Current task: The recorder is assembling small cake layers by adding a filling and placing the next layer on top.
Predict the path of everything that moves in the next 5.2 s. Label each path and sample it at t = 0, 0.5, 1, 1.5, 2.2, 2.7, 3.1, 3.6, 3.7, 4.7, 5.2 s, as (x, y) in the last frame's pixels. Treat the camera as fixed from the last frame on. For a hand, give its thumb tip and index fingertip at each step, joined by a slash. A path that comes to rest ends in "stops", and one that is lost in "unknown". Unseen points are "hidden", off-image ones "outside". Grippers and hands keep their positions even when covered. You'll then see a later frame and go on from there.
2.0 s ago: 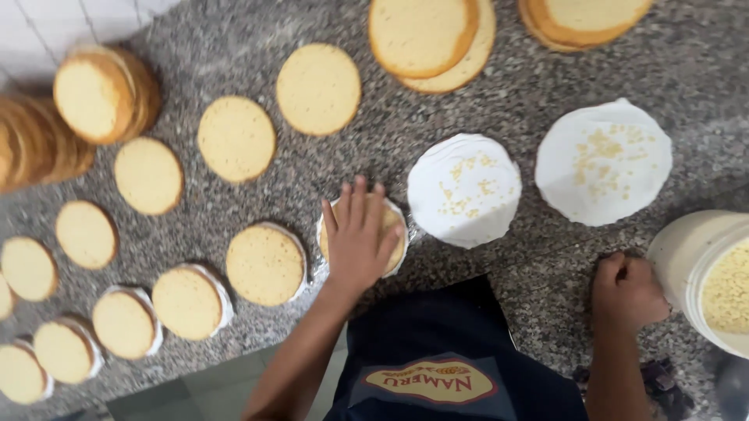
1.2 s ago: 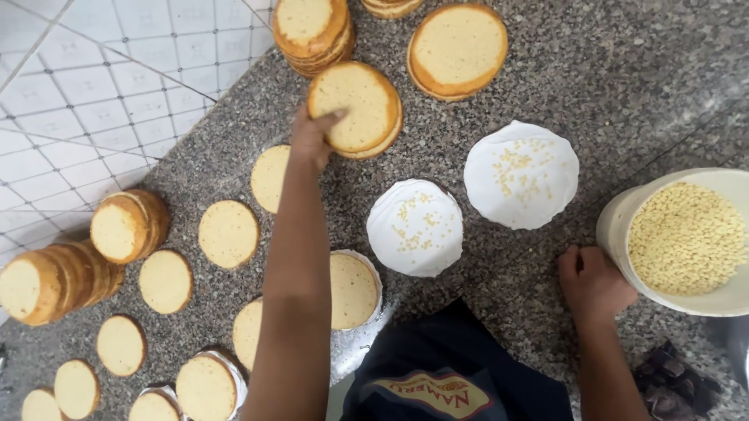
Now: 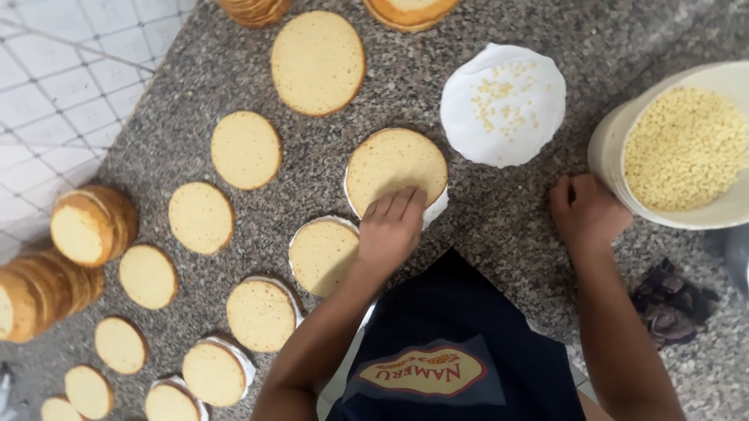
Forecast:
left hand: (416, 210)/(420, 191) (440, 199)/(427, 157) (436, 194)/(422, 153) (441, 198)/(441, 164) (442, 193)/(433, 150) (441, 185)/(422, 141) (424, 242)/(409, 199) (310, 299)/(293, 279) (304, 302)/(286, 283) (395, 218)/(377, 183) (443, 197)/(434, 149)
right hand: (566, 180)/(575, 195) (564, 179)/(574, 192) (563, 179)/(574, 194) (563, 180)/(573, 194) (564, 180)/(572, 195) (564, 181)/(571, 198) (494, 187)/(497, 186) (369, 212)/(358, 183) (370, 210)/(358, 182) (477, 217)/(487, 188) (510, 224)/(525, 198)

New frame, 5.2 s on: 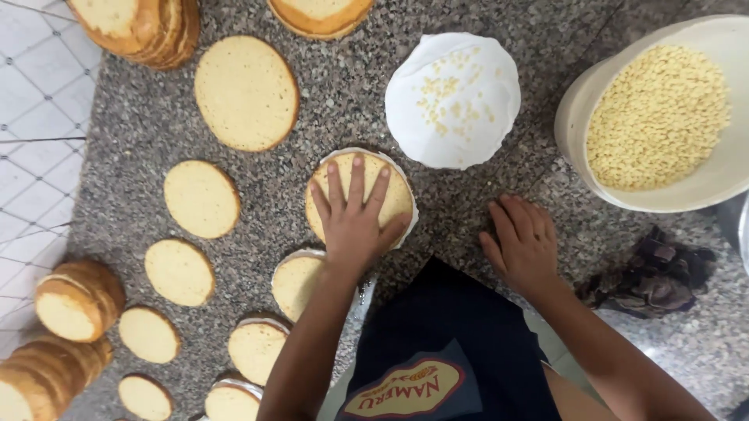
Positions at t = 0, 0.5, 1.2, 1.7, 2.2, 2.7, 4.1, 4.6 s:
large round sponge cake layer with browned rim: (320, 12) (320, 12) outside outside (376, 50) (464, 99) (455, 113) (454, 112)
left hand: (408, 216)/(387, 171) (398, 209)/(383, 170) (296, 289)/(257, 272) (267, 275)/(228, 255) (366, 97)/(354, 50) (442, 147)/(460, 116) (516, 125)/(506, 76) (520, 132)/(526, 96)
right hand: (481, 233)/(492, 204) (528, 195)/(548, 168) outside outside (405, 55)/(385, 15) (527, 118)/(521, 103) (572, 169)/(585, 150) (570, 172)/(583, 153)

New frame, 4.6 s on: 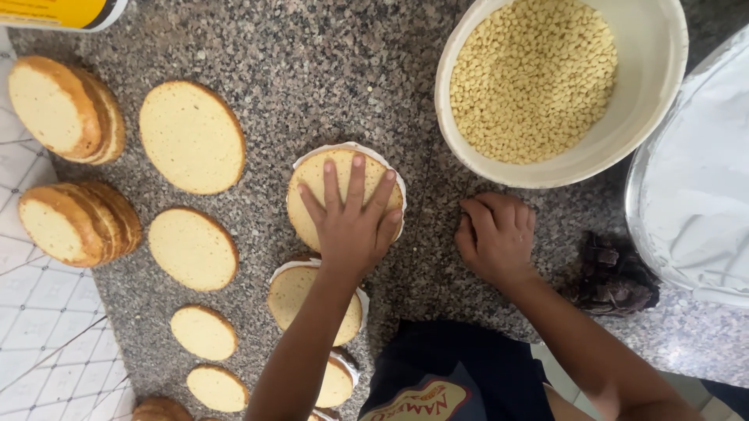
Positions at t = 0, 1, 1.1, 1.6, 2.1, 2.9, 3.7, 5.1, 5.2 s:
left hand: (396, 209)/(389, 174) (392, 202)/(365, 161) (390, 203)/(362, 162) (403, 383)/(411, 334) outside/(392, 385) outside/(392, 385) (340, 326)/(311, 279) (382, 210)/(359, 172) (383, 210)/(359, 172)
right hand: (465, 219)/(465, 202) (464, 221)/(463, 205) (461, 222)/(460, 206) (374, 235)/(356, 203) (324, 246)/(299, 215) (328, 256)/(304, 236) (427, 238)/(428, 204) (459, 227)/(471, 192) (461, 228)/(473, 192)

